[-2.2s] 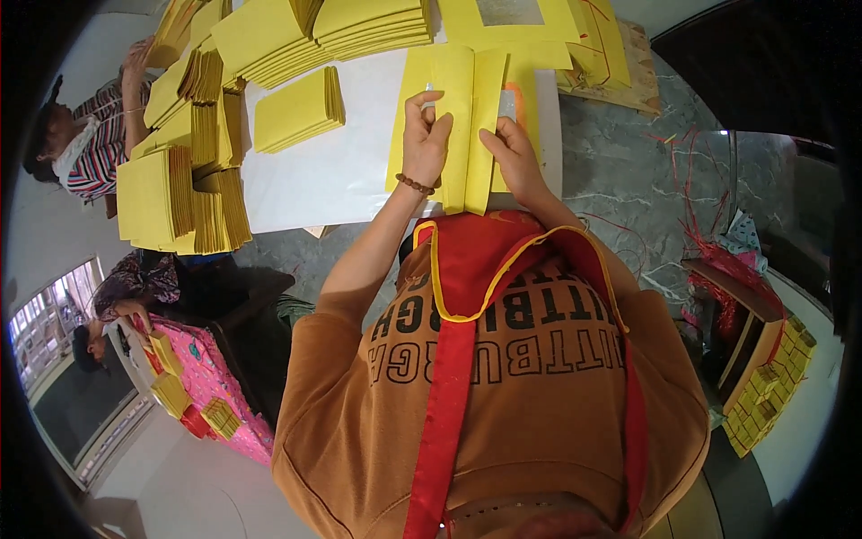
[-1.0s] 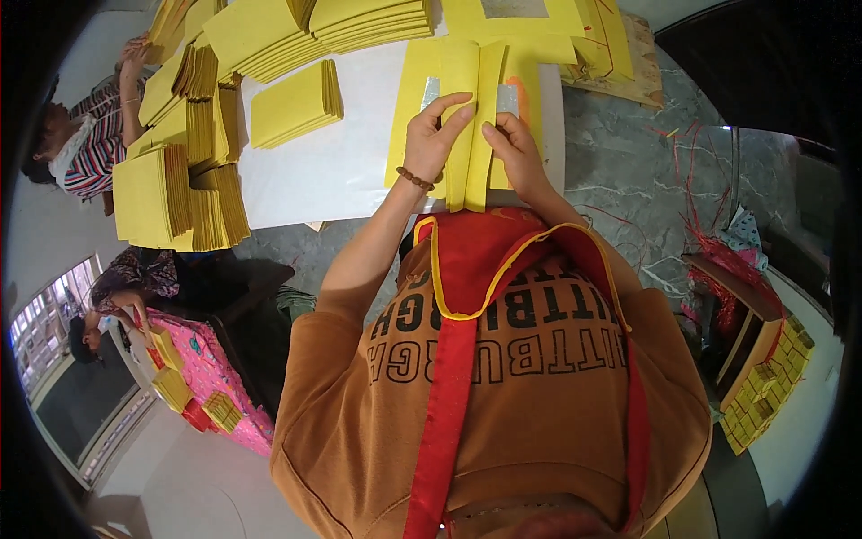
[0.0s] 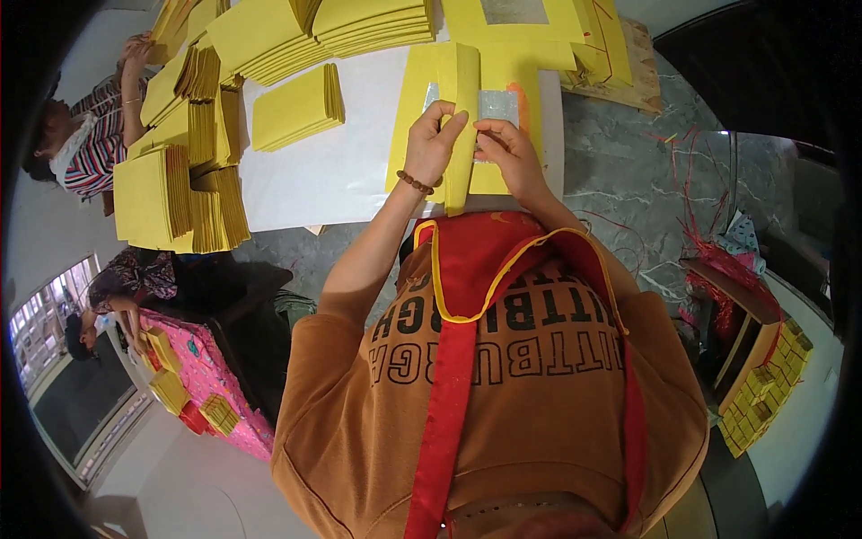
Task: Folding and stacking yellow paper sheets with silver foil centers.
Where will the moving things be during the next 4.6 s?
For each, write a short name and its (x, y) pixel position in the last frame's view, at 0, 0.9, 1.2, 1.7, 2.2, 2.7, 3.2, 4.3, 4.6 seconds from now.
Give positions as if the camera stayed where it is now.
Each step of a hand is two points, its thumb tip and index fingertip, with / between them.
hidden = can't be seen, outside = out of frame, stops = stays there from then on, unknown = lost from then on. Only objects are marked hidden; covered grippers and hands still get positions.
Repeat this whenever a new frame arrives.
bunch of yellow silver-foil sheets: (451, 119) (449, 121) (448, 121) (439, 122) (447, 120) (453, 115) (447, 124) (476, 103) (481, 99)
yellow sheet with silver foil square: (515, 12) (515, 12) (515, 12) (502, 2) outside (515, 15) (519, 64) (555, 149) (560, 150)
left hand: (462, 117)/(462, 118) (467, 125)/(468, 107) (467, 127)/(466, 108) (458, 128)/(459, 108) (459, 130)/(466, 111) (487, 168)/(493, 113) (461, 189)/(478, 144) (499, 145)/(525, 97) (530, 125)/(541, 104)
right hand: (481, 138)/(474, 127) (567, 75)/(570, 62) (561, 64)/(566, 60) (566, 28)/(578, 27) outside (595, 57)/(583, 39) (584, 108)/(572, 92) (462, 194)/(461, 179) (461, 194)/(456, 196)

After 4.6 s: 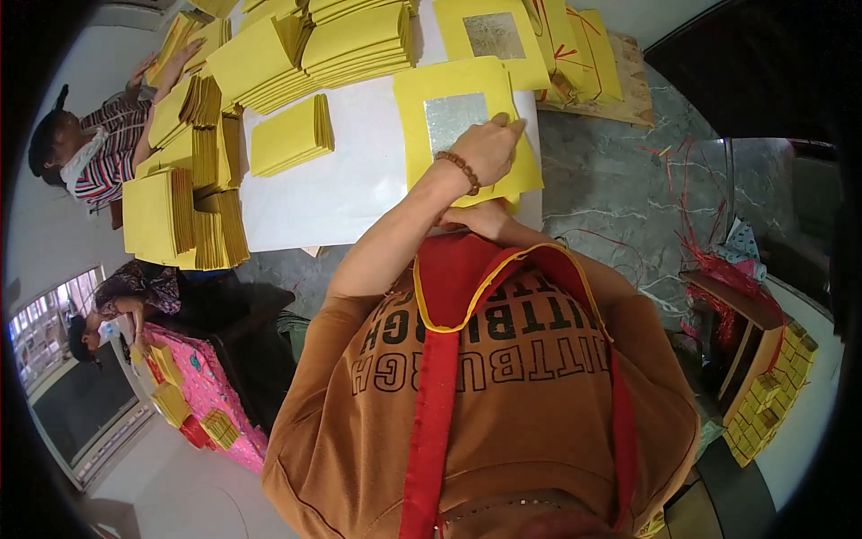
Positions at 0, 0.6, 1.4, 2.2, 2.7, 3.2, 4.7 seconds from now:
bunch of yellow silver-foil sheets: (457, 124) (468, 125) (465, 137) (448, 125) (454, 104) (456, 115) (468, 171)
left hand: (504, 146)/(515, 125) (417, 168)/(411, 135) (411, 183)/(425, 163) (386, 139)/(381, 127) (407, 145)/(379, 94) (402, 130)/(380, 100) (437, 206)/(457, 185)
right hand: (440, 216)/(437, 218) (453, 182)/(434, 183) (562, 167)/(504, 159) (538, 149)/(521, 98) (517, 139)/(516, 107) (526, 127)/(523, 105) (520, 195)/(515, 176)

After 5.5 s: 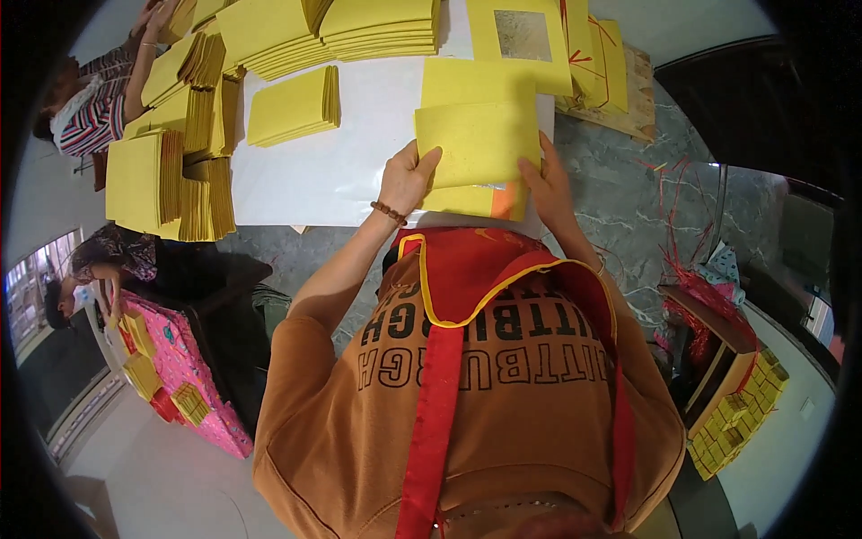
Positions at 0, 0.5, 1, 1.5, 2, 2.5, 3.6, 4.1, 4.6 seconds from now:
bunch of yellow silver-foil sheets: (477, 144) (473, 147) (468, 147) (473, 144) (470, 143) (380, 111) (289, 103) stops
yellow foil sheets with orange stripe: (478, 201) (478, 201) (478, 201) (478, 201) (478, 201) (478, 201) (478, 201) (478, 201) (473, 155)
left hand: (436, 152)/(434, 151) (436, 152)/(427, 155) (492, 166)/(498, 130) (486, 172)/(492, 135) (486, 189)/(491, 150) (370, 138)/(387, 103) (291, 143)/(300, 100) (305, 137)/(318, 91) (426, 151)/(416, 128)
right hand: (519, 161)/(533, 128) (516, 160)/(516, 140) (516, 157)/(518, 137) (488, 210)/(484, 179) (514, 202)/(522, 170) (546, 177)/(547, 153) (529, 176)/(535, 157) (531, 172)/(531, 154) (535, 162)/(526, 147)

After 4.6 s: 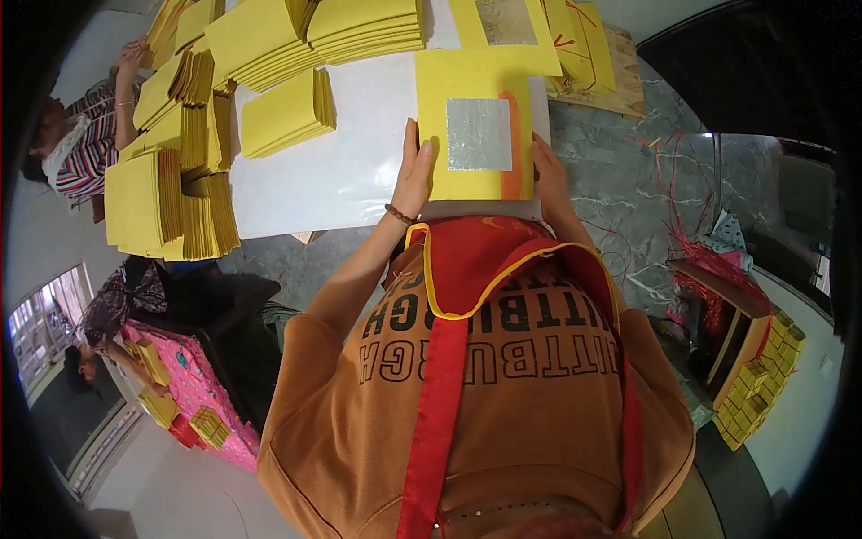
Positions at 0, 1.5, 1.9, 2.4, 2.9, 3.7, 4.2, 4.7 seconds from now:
left hand: (427, 144)/(414, 123) (455, 163)/(452, 165) (451, 162)/(450, 167) (453, 170)/(452, 171) (447, 168)/(451, 169) (452, 179)/(459, 173) (462, 197)/(473, 188) (461, 193)/(472, 184)
right hand: (535, 144)/(524, 131) (535, 160)/(530, 146) (536, 157)/(528, 145) (534, 159)/(528, 144) (538, 155)/(529, 143) (529, 163)/(531, 142) (536, 160)/(531, 142) (545, 151)/(529, 140)

